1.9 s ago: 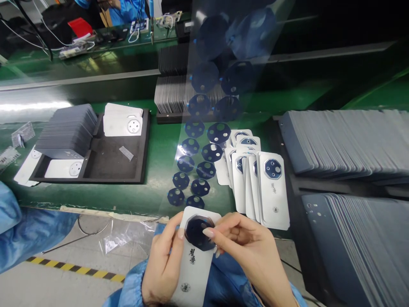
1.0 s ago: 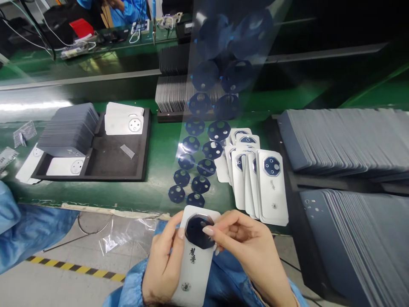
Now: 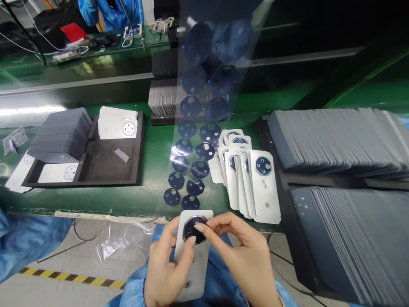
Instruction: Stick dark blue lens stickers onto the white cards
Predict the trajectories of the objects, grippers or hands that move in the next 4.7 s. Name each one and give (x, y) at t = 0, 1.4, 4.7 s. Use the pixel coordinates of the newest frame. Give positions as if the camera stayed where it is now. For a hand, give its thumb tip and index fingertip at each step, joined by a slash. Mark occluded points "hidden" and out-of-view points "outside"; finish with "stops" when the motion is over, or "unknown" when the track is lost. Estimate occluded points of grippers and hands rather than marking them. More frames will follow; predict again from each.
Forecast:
white phone-back card: (192, 255) (198, 244) (271, 190)
dark blue lens sticker: (195, 229) (196, 217) (260, 162)
left hand: (191, 235)/(187, 218) (181, 214)/(182, 207) (120, 135)/(117, 124)
right hand: (200, 223)/(208, 230) (206, 209)/(205, 198) (184, 205)/(187, 185)

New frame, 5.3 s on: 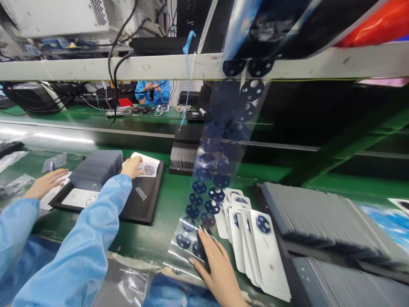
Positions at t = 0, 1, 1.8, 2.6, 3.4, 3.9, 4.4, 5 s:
white phone-back card: (145, 165) (143, 167) (143, 166) (144, 165) (181, 283) (175, 280) (184, 278) (191, 282)
dark blue lens sticker: hidden hidden hidden hidden (231, 243) (210, 268) (204, 274) (230, 271)
clear film strip of stickers: (216, 171) (215, 172) (215, 172) (219, 172) (220, 163) stops
left hand: (145, 169)/(143, 163) (145, 175)/(145, 164) (142, 182)/(141, 172) (145, 171)/(144, 172) (181, 275)/(193, 266) (175, 287)/(183, 302) (183, 265)/(188, 260) (189, 261)/(187, 252)
right hand: (194, 256)/(201, 231) (194, 257)/(201, 234) (194, 257)/(199, 234) (194, 254)/(203, 230) (230, 245)/(223, 242) (207, 285)/(210, 262) (223, 269)/(225, 268) (234, 265)/(238, 269)

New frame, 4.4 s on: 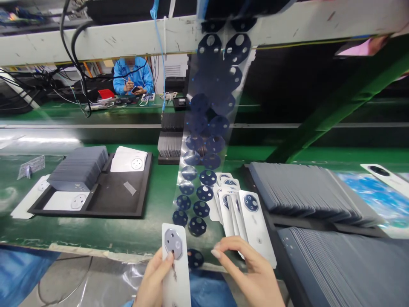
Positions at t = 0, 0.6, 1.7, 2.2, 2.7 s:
white phone-back card: (176, 266) (182, 269) (200, 272) (200, 272) (200, 275)
dark blue lens sticker: (195, 258) (218, 253) (202, 252) stops
left hand: (173, 254)/(180, 248) (179, 249)/(178, 240) (196, 261)/(198, 250) (196, 259)/(198, 247) (196, 262)/(199, 252)
right hand: (212, 252)/(214, 250) (222, 247)/(226, 249) (205, 244)/(210, 249) (203, 248)/(207, 251) (203, 249)/(207, 252)

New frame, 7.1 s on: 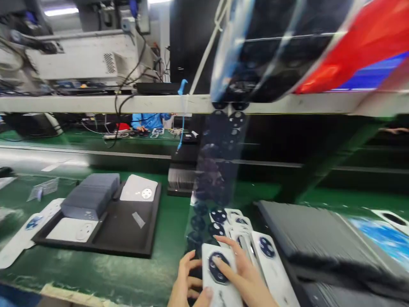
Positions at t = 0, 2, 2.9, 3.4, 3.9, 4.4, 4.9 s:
white phone-back card: (222, 284) (284, 279) stops
dark blue lens sticker: (219, 268) (273, 252) stops
white phone-back card: (139, 189) (143, 189) (182, 295) (188, 292) outside (194, 302) (216, 306)
dark blue lens sticker: hidden hidden hidden (220, 264) (191, 281) (228, 275) (213, 284)
clear film strip of stickers: (214, 183) (218, 189) (224, 185) (224, 187) (221, 184) stops
left hand: (213, 288)/(200, 256) (143, 196)/(137, 186) (175, 293)/(180, 289) (181, 302)/(187, 286) outside/(185, 291) (189, 296)/(183, 271) (201, 299)/(197, 283)
right hand: (218, 259)/(217, 242) (205, 295)/(205, 268) (203, 295)/(192, 274) (220, 270)/(212, 263) unknown

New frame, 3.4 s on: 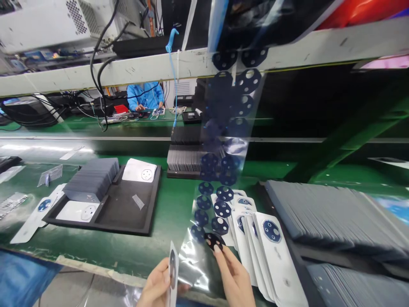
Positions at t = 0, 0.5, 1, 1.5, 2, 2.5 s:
white phone-back card: (173, 275) (169, 292) (180, 281) (201, 285) stops
dark blue lens sticker: (214, 242) (184, 257) (221, 253) (203, 262) stops
left hand: (171, 277)/(180, 262) (166, 304)/(178, 266) (180, 272)/(177, 248) (192, 274)/(190, 258) (193, 273)/(193, 260) (193, 271)/(195, 259)

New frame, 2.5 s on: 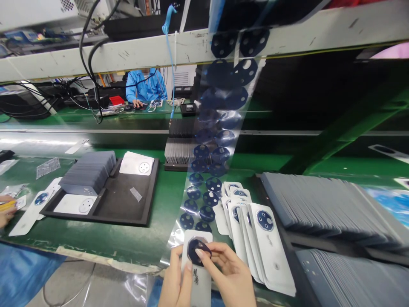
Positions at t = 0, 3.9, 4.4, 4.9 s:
white phone-back card: (197, 271) (239, 219) stops
dark blue lens sticker: (199, 251) (265, 219) stops
white phone-back card: (137, 165) (137, 165) (137, 165) (167, 209)
left hand: (189, 258)/(191, 248) (131, 194)/(130, 183) (140, 165)/(138, 159) (165, 198)/(167, 202)

